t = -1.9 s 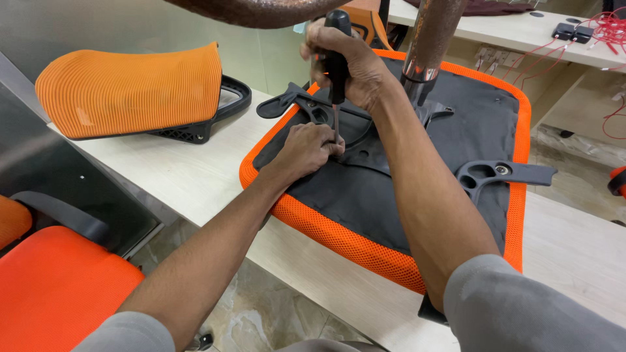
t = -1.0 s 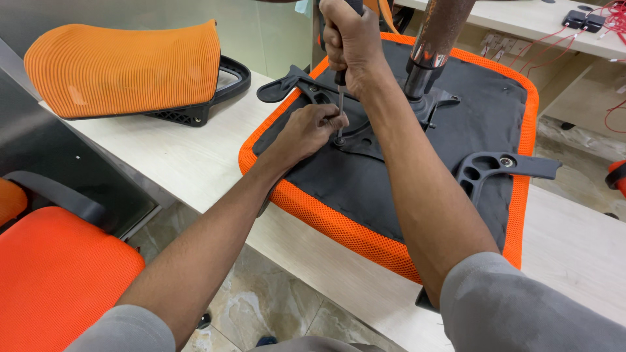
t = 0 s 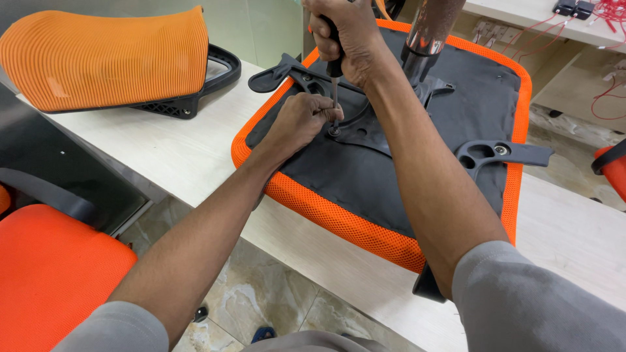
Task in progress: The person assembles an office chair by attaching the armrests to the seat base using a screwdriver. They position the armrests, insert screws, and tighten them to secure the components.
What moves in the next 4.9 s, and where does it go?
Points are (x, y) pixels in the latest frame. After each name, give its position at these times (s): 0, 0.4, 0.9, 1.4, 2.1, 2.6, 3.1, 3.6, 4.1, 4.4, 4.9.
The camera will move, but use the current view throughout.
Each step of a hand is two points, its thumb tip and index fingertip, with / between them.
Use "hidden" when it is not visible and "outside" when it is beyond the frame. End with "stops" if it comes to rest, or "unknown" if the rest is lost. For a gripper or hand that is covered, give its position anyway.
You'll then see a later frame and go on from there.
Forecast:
black-handled screwdriver: (335, 65) (335, 65) (335, 63) (336, 61) (351, 44) (359, 40) (341, 58) (492, 170) (584, 283) (608, 342) outside
dark metal screw: (333, 132) (332, 131) (333, 132) (331, 131) (339, 124) (341, 127) (343, 136) (346, 145) (349, 154) stops
left hand: (339, 112)/(339, 112) (338, 113)/(337, 116) (340, 113)/(339, 113) (335, 115)/(335, 117) (340, 112)/(338, 113) (340, 113)/(339, 110) (337, 126)/(331, 116) (334, 129)/(327, 128) (569, 278)/(556, 265) outside/(545, 351) (463, 330)/(460, 317)
right hand: outside/(315, 17) (315, 2)/(319, 15) outside/(331, 19) outside/(322, 7) outside/(326, 9) outside/(329, 16) (293, 27)/(306, 42) (430, 124)/(453, 107) (534, 250)/(573, 256) (556, 308)/(587, 311) (539, 277)/(560, 274)

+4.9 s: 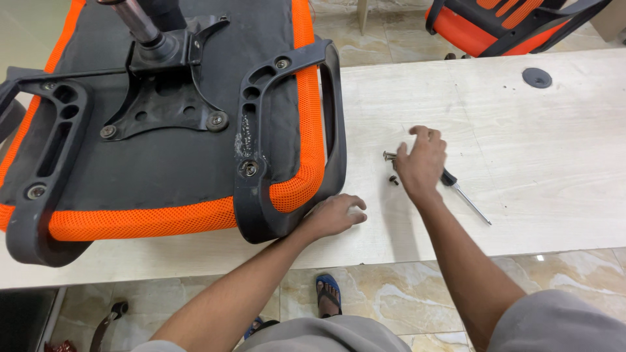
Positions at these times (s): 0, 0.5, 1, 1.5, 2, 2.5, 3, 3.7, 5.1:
orange chair seat with armrests and base: (163, 94) (175, 77) (165, 82) (144, 75) (120, 78) (123, 78) (126, 75) (128, 77) (109, 86)
left hand: (360, 219)/(359, 210) (208, 228)/(219, 192) (133, 181)/(151, 171) (39, 161)/(78, 149) (28, 167)/(69, 160) (59, 174)/(96, 173) (57, 176)/(91, 172) (11, 164)/(45, 169) (258, 65)/(225, 38)
right hand: (399, 145)/(414, 134) (326, 106)/(306, 107) (315, 120)/(299, 118) (249, 153)/(235, 152) (238, 141)/(251, 176) (286, 54)/(310, 52) (267, 31)/(273, 42) (261, 62)/(275, 78) (265, 53)/(310, 44)

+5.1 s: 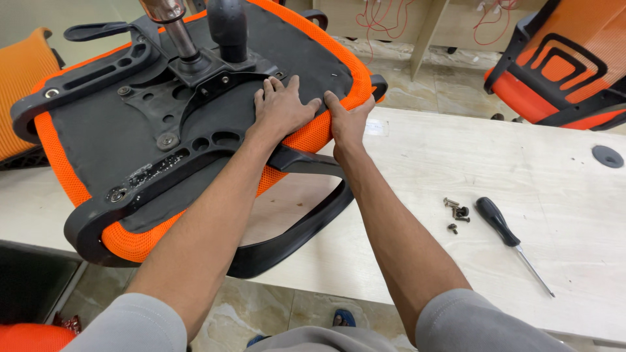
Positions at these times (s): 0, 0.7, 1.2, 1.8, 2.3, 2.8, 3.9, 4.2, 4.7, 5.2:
orange chair seat with armrests and base: (186, 106) (189, 111) (204, 111) stops
dark metal screw: (453, 228) (453, 228) (453, 228) (453, 228) (472, 233) (429, 206) (303, 65) (288, 72) (288, 70) (292, 68)
left hand: (318, 104)/(292, 77) (310, 103)/(289, 84) (401, 191)/(403, 182) (391, 234)/(387, 230) (396, 220)/(387, 221) (411, 198)/(413, 201) (284, 81)/(283, 73) (275, 82)/(277, 73) (278, 77)/(279, 71) (277, 71)/(276, 66)
right hand: (327, 94)/(367, 90) (337, 116)/(352, 111) (363, 218)/(356, 217) (474, 215)/(484, 211) (451, 234)/(461, 229) (419, 207)/(415, 199) (300, 66)/(299, 58) (289, 70)/(286, 60) (288, 69)/(287, 61) (293, 65)/(291, 59)

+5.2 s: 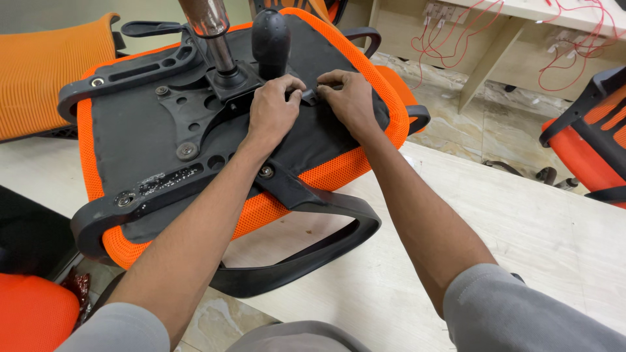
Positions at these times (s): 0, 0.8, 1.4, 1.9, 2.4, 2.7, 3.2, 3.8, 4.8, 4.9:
right hand: (320, 88)/(319, 81) (314, 95)/(316, 89) (306, 92)/(320, 95) (307, 92)/(311, 89) (305, 91)/(321, 93) (306, 93)/(313, 84) (304, 93)/(319, 88) (307, 94)/(316, 90) (304, 95)/(321, 93) (306, 95)/(316, 91)

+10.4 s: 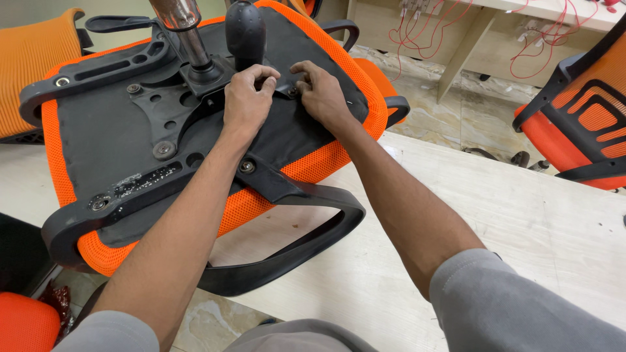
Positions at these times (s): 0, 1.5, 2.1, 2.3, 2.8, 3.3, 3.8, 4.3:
right hand: (295, 83)/(294, 77) (289, 91)/(301, 84) (290, 88)/(299, 84) (292, 89)/(299, 86) (292, 87)/(296, 81) (290, 89)/(304, 88) (294, 89)/(294, 82) (289, 91)/(302, 89)

